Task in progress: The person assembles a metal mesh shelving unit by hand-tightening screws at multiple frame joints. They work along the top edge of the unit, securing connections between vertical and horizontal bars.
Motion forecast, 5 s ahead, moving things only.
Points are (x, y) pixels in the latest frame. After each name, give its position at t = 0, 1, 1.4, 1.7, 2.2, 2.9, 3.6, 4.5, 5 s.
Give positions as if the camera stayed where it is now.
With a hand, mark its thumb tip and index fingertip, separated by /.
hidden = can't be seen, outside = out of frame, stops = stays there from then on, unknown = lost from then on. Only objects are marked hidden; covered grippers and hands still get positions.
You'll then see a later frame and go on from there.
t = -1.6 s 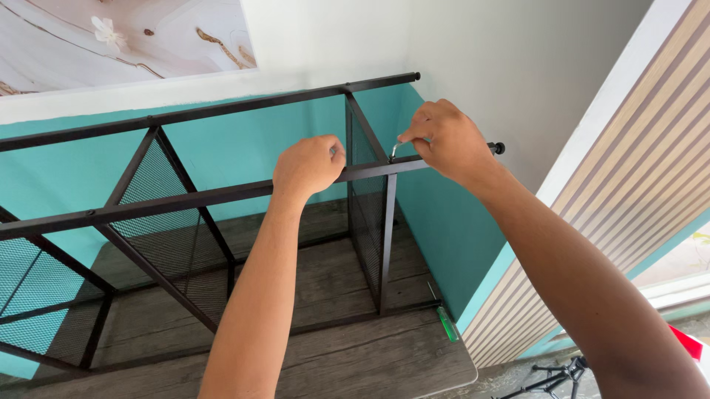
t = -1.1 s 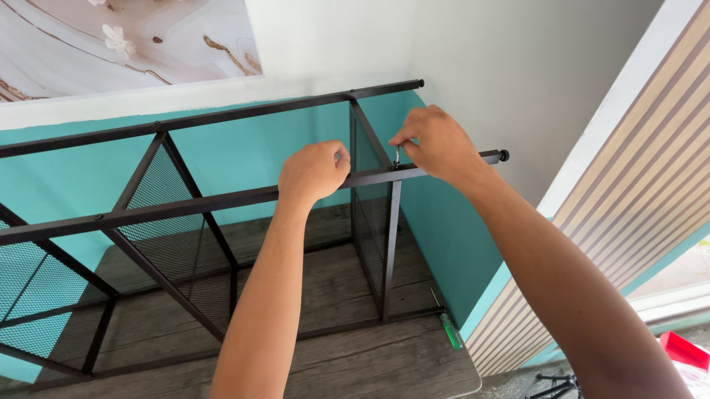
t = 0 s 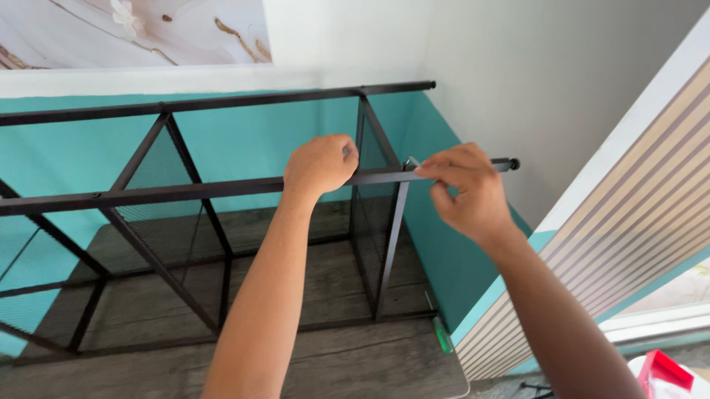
silver hex key: (412, 162) (417, 156) (389, 163) (416, 161) (423, 152) (397, 147) (419, 169) (398, 146) (420, 155)
right hand: (442, 179)/(422, 172) (440, 151)/(423, 143) (415, 160)/(395, 158) (424, 178)/(411, 171) (439, 150)/(430, 139) (421, 155)/(403, 145) (443, 172)/(419, 168) (439, 152)/(405, 146) (434, 169)/(403, 165)

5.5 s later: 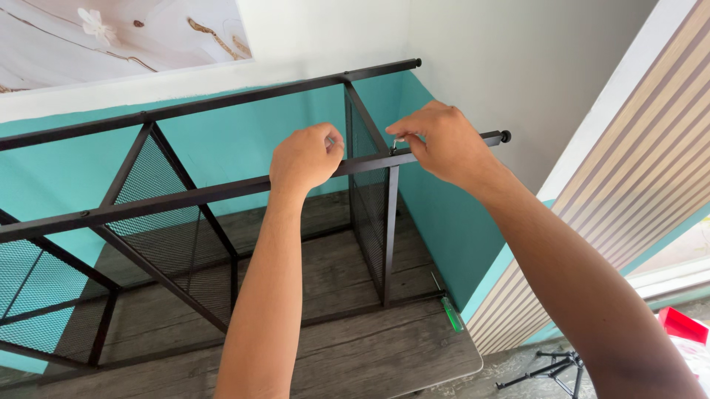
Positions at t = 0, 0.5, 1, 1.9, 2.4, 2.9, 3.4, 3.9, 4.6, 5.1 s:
silver hex key: (396, 141) (403, 126) (418, 143) (429, 133) (441, 128) (405, 208) (381, 262) (363, 302) (320, 342) (324, 326)
black screw: (394, 151) (391, 152) (390, 153) (397, 145) (408, 137) (414, 156) (412, 240) (345, 304) (307, 345) (313, 325)
left hand: (334, 148)/(336, 148) (335, 148)/(336, 148) (336, 149)/(337, 149) (335, 150)/(338, 151) (339, 161)/(338, 166) (323, 194)/(326, 162) (317, 295)/(316, 276) (293, 334)/(298, 326) (293, 360)/(297, 352) (298, 370)/(298, 356)
right hand: (409, 135)/(391, 130) (417, 126)/(399, 127) (398, 160)/(393, 153) (400, 139)/(395, 139) (413, 129)/(408, 128) (421, 148)/(418, 146) (418, 240)/(414, 237) (351, 308)/(347, 300) (310, 349)/(310, 345) (315, 327)/(315, 320)

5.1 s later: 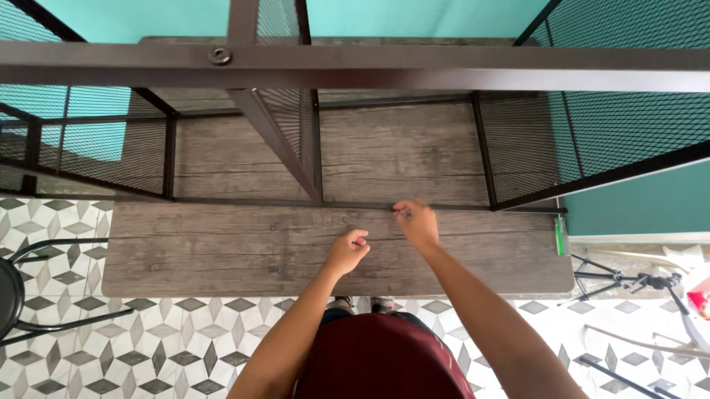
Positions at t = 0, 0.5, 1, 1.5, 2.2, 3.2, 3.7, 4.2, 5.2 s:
silver hex key: (407, 214) (417, 199) (414, 199) (411, 200) (390, 219) (283, 265) (232, 288) (228, 283) (228, 268)
black screw: (396, 211) (407, 194) (421, 186) (400, 194) (371, 217) (200, 250) (117, 266) (122, 261) (114, 268)
left hand: (370, 246)/(367, 232) (381, 223)/(382, 214) (367, 236)/(374, 205) (367, 235)/(371, 205) (367, 224)/(368, 216) (192, 280)/(191, 276) (140, 260)/(133, 260) (151, 260)/(139, 258) (150, 276)/(132, 267)
right hand: (396, 213)/(396, 206) (410, 198)/(411, 193) (422, 191)/(426, 192) (403, 199)/(405, 195) (378, 219)/(380, 215) (246, 296)/(252, 290) (219, 293)/(227, 288) (214, 286)/(221, 282) (228, 267)/(225, 264)

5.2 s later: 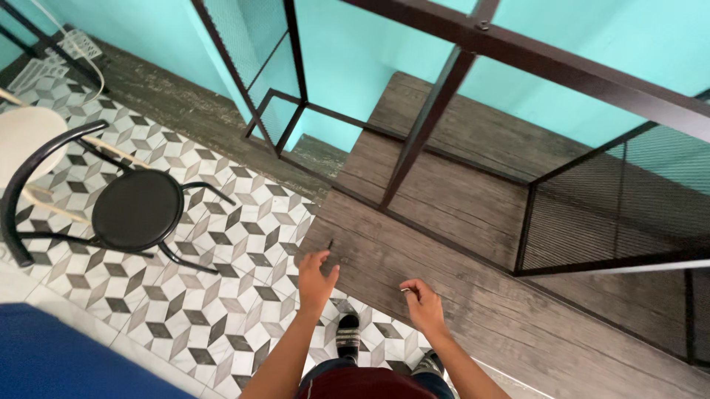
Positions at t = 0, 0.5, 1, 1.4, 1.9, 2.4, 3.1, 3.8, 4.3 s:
silver hex key: (407, 290) (460, 309) (575, 350) outside outside outside outside outside outside
left hand: (338, 268)/(328, 253) (404, 315)/(407, 307) (543, 314)/(551, 306) outside outside outside outside outside outside
right hand: (408, 290)/(404, 285) (461, 311)/(458, 304) (554, 335)/(558, 329) outside outside outside outside outside outside

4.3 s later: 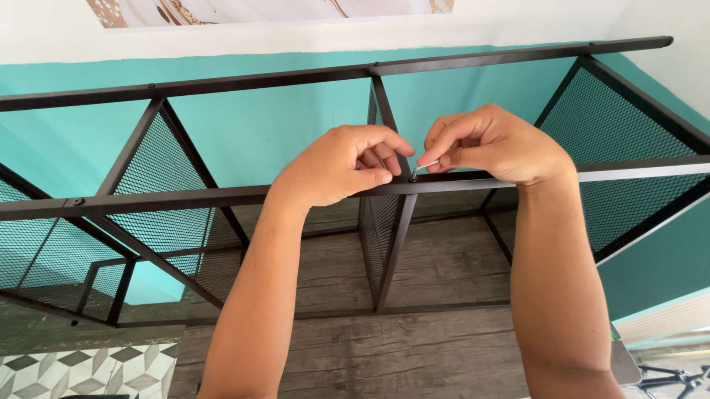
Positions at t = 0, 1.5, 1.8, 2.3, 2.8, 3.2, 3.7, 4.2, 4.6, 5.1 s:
silver hex key: (425, 165) (429, 163) (424, 157) (411, 158) (415, 164) (411, 171) (410, 172) (404, 177) (400, 182) (418, 176)
left hand: (389, 176)/(407, 156) (414, 181)/(409, 176) (415, 180)/(406, 177) (407, 172)/(422, 167) (415, 173)/(421, 169) (411, 171)/(425, 168) (408, 179)/(393, 165) (427, 174)/(410, 179) (346, 138)/(340, 128) (352, 137)/(336, 132)
right hand: (444, 163)/(424, 162) (449, 151)/(447, 158) (435, 144)/(439, 155) (429, 144)/(442, 162) (440, 143)/(446, 161) (438, 144)/(445, 160) (436, 149)/(451, 168) (432, 148)/(449, 163) (445, 138)/(448, 137) (402, 194)/(400, 182)

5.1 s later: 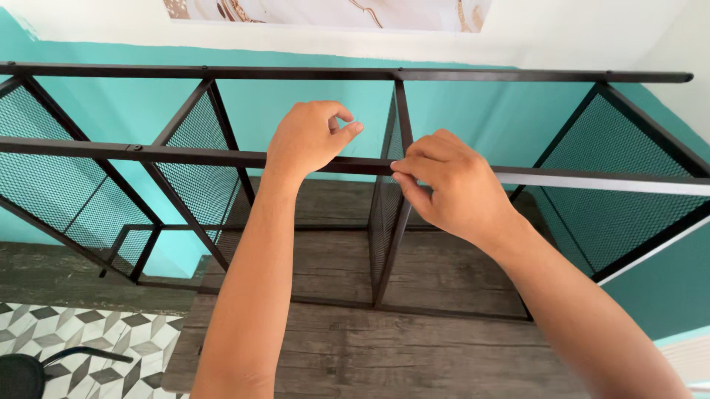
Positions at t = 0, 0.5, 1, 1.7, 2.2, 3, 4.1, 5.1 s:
silver hex key: (417, 167) (434, 163) (427, 141) (412, 140) (409, 148) (403, 161) (419, 144) hidden
right hand: (395, 176)/(393, 164) (450, 185)/(451, 173) (450, 141)/(445, 139) (431, 129)/(403, 128) (400, 161)/(375, 144) (425, 192)/(419, 183) (441, 139)/(430, 134) (376, 146)/(363, 139)

